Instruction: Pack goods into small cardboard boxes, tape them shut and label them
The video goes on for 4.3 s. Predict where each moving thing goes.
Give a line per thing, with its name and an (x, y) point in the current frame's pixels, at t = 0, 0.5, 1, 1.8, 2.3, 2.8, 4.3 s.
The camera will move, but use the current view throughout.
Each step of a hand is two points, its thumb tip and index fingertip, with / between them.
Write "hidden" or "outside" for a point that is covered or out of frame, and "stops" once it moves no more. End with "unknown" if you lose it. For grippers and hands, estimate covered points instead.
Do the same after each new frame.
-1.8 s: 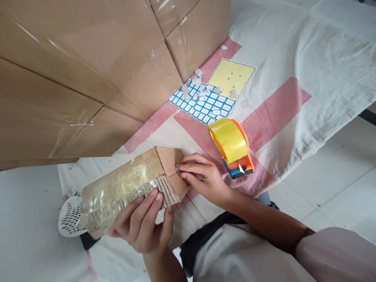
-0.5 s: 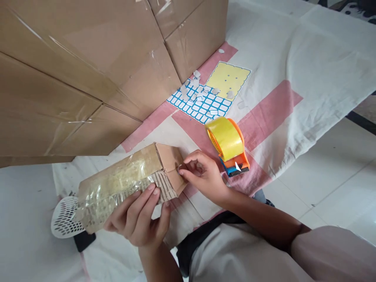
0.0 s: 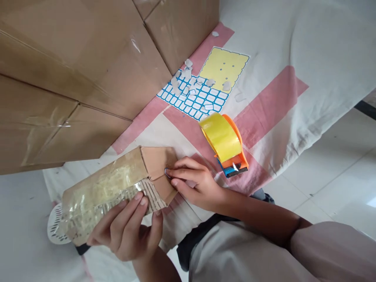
small taped cardboard box: (116, 193) (116, 193) (119, 192) (115, 195) (115, 196) (114, 196) outside
left hand: (155, 205)/(147, 202) (156, 204)/(150, 204) (158, 204)/(150, 203) (158, 201)/(151, 200) (160, 198)/(151, 198) (160, 199)/(150, 198) outside
right hand: (171, 180)/(163, 176) (175, 183)/(167, 187) (172, 179)/(174, 183) (172, 182)/(173, 186) (166, 189)/(177, 178) (172, 182)/(169, 177) (315, 70)/(324, 34)

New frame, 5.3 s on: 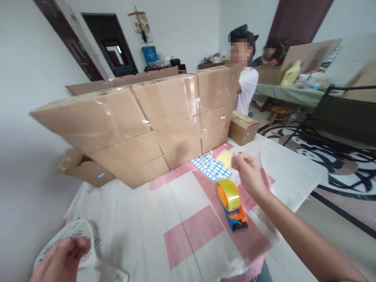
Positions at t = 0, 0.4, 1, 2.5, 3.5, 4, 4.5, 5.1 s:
small cardboard box with torn corrugated flaps: (88, 168) (67, 171) (71, 169) hidden hidden (157, 235) (158, 233) (159, 230)
yellow snack carton: hidden (110, 166) (110, 164) (170, 258) (134, 209) (165, 219) stops
half-used yellow sheet of blue-edged labels: (224, 161) (224, 161) (224, 161) (224, 161) (224, 161) (224, 161) (226, 159) (217, 152)
right hand: (235, 155)/(241, 168) (101, 199)/(98, 193) (105, 178)/(114, 162) outside (169, 211)/(157, 201) (223, 157)/(222, 152) (231, 157)/(231, 155) (220, 157)/(227, 142)

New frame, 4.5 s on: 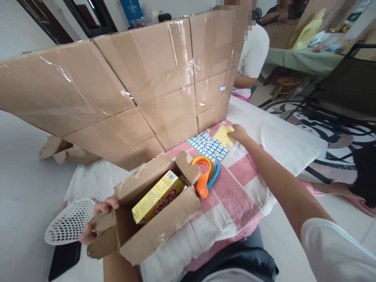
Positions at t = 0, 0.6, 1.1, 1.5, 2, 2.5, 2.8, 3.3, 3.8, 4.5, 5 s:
small cardboard box with torn corrugated flaps: (154, 210) (155, 208) (155, 210) (152, 209) (145, 207) stops
half-used yellow sheet of blue-edged labels: (224, 136) (215, 128) (203, 145) (216, 124) (203, 164) (147, 245) (151, 237) (152, 237) (247, 127) (220, 134) (220, 134)
small blue-edged label sticker: hidden hidden hidden hidden hidden hidden hidden hidden (105, 261) (142, 249) hidden
right hand: (229, 135)/(229, 132) (217, 134)/(226, 118) (203, 156)/(200, 146) (223, 126)/(218, 127) (214, 160)/(213, 140) outside/(121, 265) outside/(125, 257) outside/(132, 252) (243, 132)/(245, 123) (219, 166)/(222, 173) (218, 209)/(214, 211)

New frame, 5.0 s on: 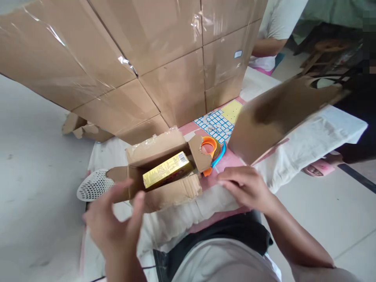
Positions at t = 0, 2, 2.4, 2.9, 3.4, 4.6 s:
small cardboard box with torn corrugated flaps: (163, 172) (143, 185) (142, 184) (147, 180) (151, 174) (151, 174)
orange and blue tape dispenser with yellow tape: (211, 154) (211, 154) (211, 154) (211, 154) (203, 151) (210, 194)
left hand: (143, 191)/(128, 179) (115, 210)/(112, 195) (119, 201)/(111, 189) (126, 193)/(103, 183) (156, 190)/(151, 170) (212, 202)/(217, 206)
right hand: (219, 183)/(214, 184) (182, 172)/(171, 160) (170, 172)/(163, 175) (166, 158)/(161, 143) (191, 153)/(194, 141) (217, 181)/(212, 179)

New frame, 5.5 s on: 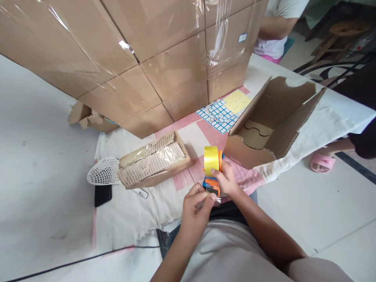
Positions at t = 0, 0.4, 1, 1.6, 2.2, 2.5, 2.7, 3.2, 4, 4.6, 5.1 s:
small cardboard box with torn corrugated flaps: (154, 161) (154, 161) (154, 161) (154, 161) (154, 161) (149, 163) (151, 161) (152, 162) (314, 14) (274, 55) (274, 55)
orange and blue tape dispenser with yellow tape: (213, 172) (209, 174) (235, 217) (203, 154) (187, 155) (187, 155) (187, 155) (187, 155) (187, 155) (213, 155) (217, 156)
strip of clear tape: hidden hidden (196, 218) (181, 197) (162, 172) (150, 157) (156, 157) hidden hidden hidden hidden
left hand: (214, 193)/(219, 202) (212, 206)/(218, 217) (197, 222)/(201, 226) (183, 197)/(163, 177) (166, 194)/(141, 179) (163, 178)/(153, 162) (165, 176)/(156, 163) (130, 181)/(132, 174) (182, 173)/(177, 156) (207, 171)/(191, 156) (207, 173)/(203, 156)
right hand: (210, 170)/(210, 170) (212, 158)/(206, 164) (244, 182)/(231, 205) (202, 154)/(204, 147) (174, 166)/(170, 170) (151, 148)/(151, 152) (154, 146)/(151, 140) (189, 174)/(174, 135) (292, 73)/(366, 20) (269, 66)/(298, 43) (251, 126)/(247, 117)

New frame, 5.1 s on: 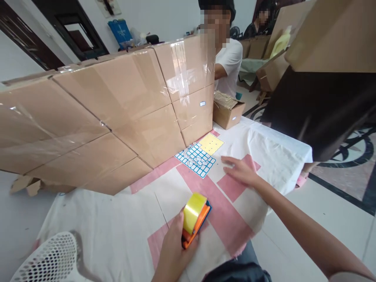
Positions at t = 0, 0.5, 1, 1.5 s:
orange and blue tape dispenser with yellow tape: (195, 219) (201, 224) (247, 164) (235, 164)
right hand: (225, 169)/(220, 160) (214, 214)/(214, 202) (251, 166)/(266, 167) (224, 171)/(226, 162)

